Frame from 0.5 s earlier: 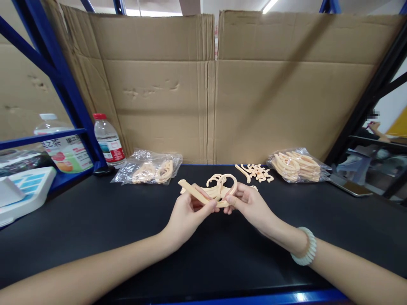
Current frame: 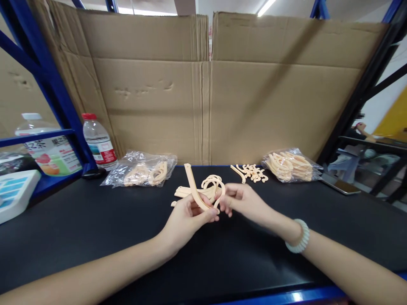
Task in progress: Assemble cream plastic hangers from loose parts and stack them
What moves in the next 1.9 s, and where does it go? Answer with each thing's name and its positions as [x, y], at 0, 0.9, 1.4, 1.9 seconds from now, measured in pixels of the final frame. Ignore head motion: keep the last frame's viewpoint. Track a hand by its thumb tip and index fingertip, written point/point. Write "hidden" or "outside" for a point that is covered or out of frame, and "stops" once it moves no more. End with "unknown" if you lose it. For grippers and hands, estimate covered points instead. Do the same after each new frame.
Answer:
cream plastic hanger hook: [222, 189] [214, 189] [204, 193] [203, 200]
cream plastic hanger arm: [238, 173] [238, 170] [225, 171] [227, 186]
right hand: [218, 195]/[218, 200] [247, 162]/[244, 160] [228, 189]/[228, 182] [218, 207]/[215, 201]

